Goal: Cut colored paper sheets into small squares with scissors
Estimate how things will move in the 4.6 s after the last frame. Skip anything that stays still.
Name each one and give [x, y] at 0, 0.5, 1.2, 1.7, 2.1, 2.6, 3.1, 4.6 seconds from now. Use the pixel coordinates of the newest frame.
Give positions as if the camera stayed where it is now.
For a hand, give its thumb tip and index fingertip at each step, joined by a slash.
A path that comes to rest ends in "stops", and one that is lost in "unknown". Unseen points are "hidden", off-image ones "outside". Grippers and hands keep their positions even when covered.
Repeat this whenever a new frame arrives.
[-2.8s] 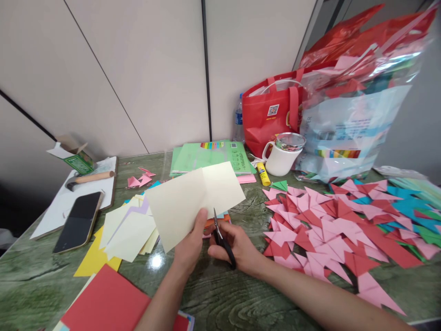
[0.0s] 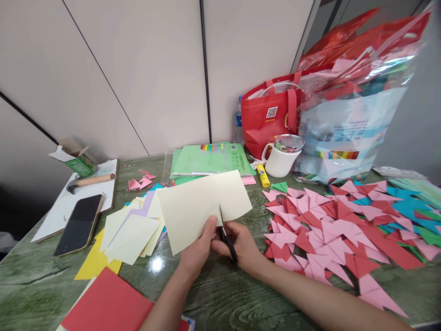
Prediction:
black-handled scissors: [225, 235] [225, 235] [225, 236] [225, 235] [228, 247] [228, 226] [225, 234] [236, 219]
cream paper sheet: [203, 208] [202, 207] [204, 209] [189, 211] [184, 204] [188, 205] [189, 206] [138, 217]
small cream paper square: hidden hidden hidden [261, 214] [261, 214] [261, 214] [236, 203] [169, 202]
left hand: [213, 216]/[209, 213] [213, 218]/[211, 217] [212, 219]/[215, 220] [212, 217]/[218, 210] [205, 210]/[210, 207] [208, 215]/[212, 210] [209, 216]/[211, 210] [153, 206]/[155, 202]
right hand: [209, 246]/[219, 241] [210, 243]/[222, 243] [208, 240]/[220, 243] [210, 237]/[215, 242] [217, 243]/[216, 234] [222, 228]/[223, 207] [217, 243]/[223, 231] [230, 223]/[230, 213]

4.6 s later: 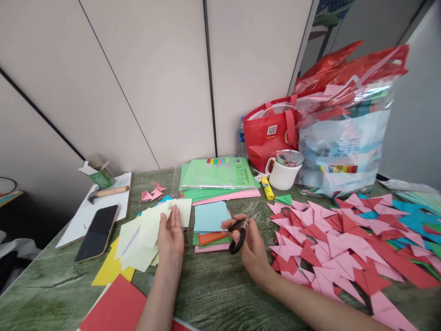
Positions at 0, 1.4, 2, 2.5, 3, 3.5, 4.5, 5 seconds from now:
light blue paper sheet: [211, 217] [211, 217] [212, 217] [218, 214] [219, 214] [219, 213] [217, 218] [204, 216]
left hand: [166, 215]/[167, 211] [192, 218]/[187, 206] [212, 223]/[201, 211] [217, 225]/[209, 206] [210, 229]/[209, 205] [208, 228]/[206, 203] [205, 222]/[208, 213] [193, 215]/[186, 208]

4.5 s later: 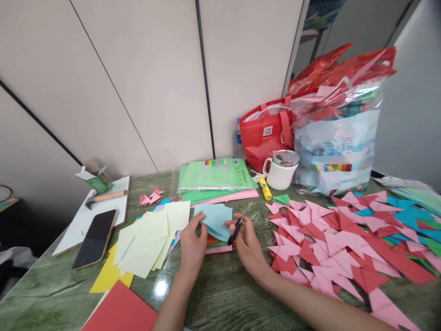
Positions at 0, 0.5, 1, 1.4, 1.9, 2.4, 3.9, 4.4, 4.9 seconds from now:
black-handled scissors: [238, 226] [242, 226] [245, 228] [246, 230] [244, 228] [235, 235] [224, 252] stops
light blue paper sheet: [216, 220] [202, 218] [212, 214] [216, 224] [205, 206] [192, 209] [201, 215] stops
left hand: [204, 224]/[207, 216] [191, 217]/[185, 211] [197, 224]/[201, 211] [207, 228]/[204, 212] [211, 220]/[212, 213] [197, 214]/[196, 210] [208, 225]/[207, 222] stops
right hand: [233, 225]/[235, 218] [231, 229]/[238, 218] [235, 227]/[238, 219] [237, 230]/[240, 222] [233, 228]/[238, 220] [224, 242]/[226, 227] [215, 267]/[214, 250] [215, 265]/[214, 251] [214, 264]/[217, 254]

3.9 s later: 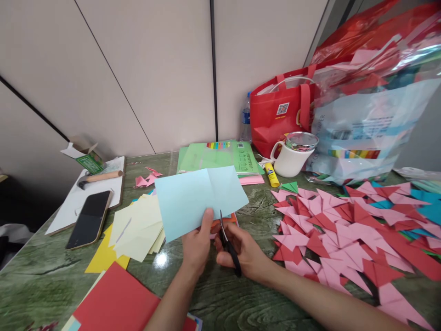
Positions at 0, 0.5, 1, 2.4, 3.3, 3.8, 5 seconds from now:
light blue paper sheet: [201, 200] [201, 200] [203, 200] [205, 201] [205, 201] [203, 202] [210, 205]
right hand: [216, 258]/[214, 238] [215, 256]/[215, 239] [214, 254]/[217, 243] [216, 249]/[220, 242] [215, 246]/[219, 243] [215, 246]/[218, 241] [217, 245]/[225, 242]

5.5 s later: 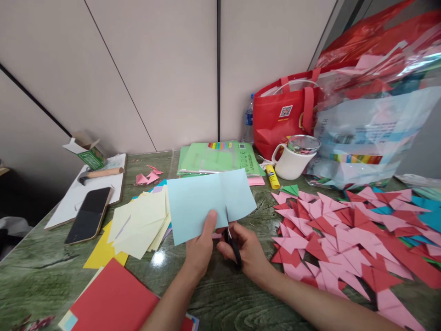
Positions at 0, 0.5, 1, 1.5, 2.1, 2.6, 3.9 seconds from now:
right hand: [217, 243]/[225, 243] [218, 244]/[223, 243] [217, 243]/[220, 240] [216, 241]/[221, 240] [216, 241]/[222, 236] [218, 241]/[219, 229] [219, 237]/[223, 237]

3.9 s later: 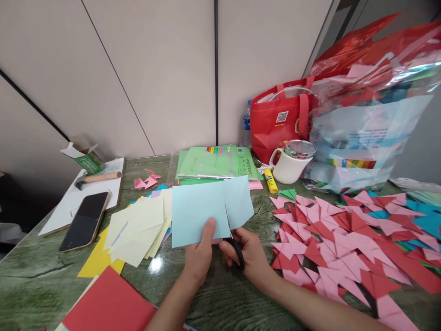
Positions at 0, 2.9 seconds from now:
black-handled scissors: [232, 240] [222, 247]
light blue paper sheet: [212, 211] [189, 202]
left hand: [209, 220]/[209, 217] [202, 212]/[191, 205]
right hand: [217, 243]/[222, 243] [215, 265]/[210, 247]

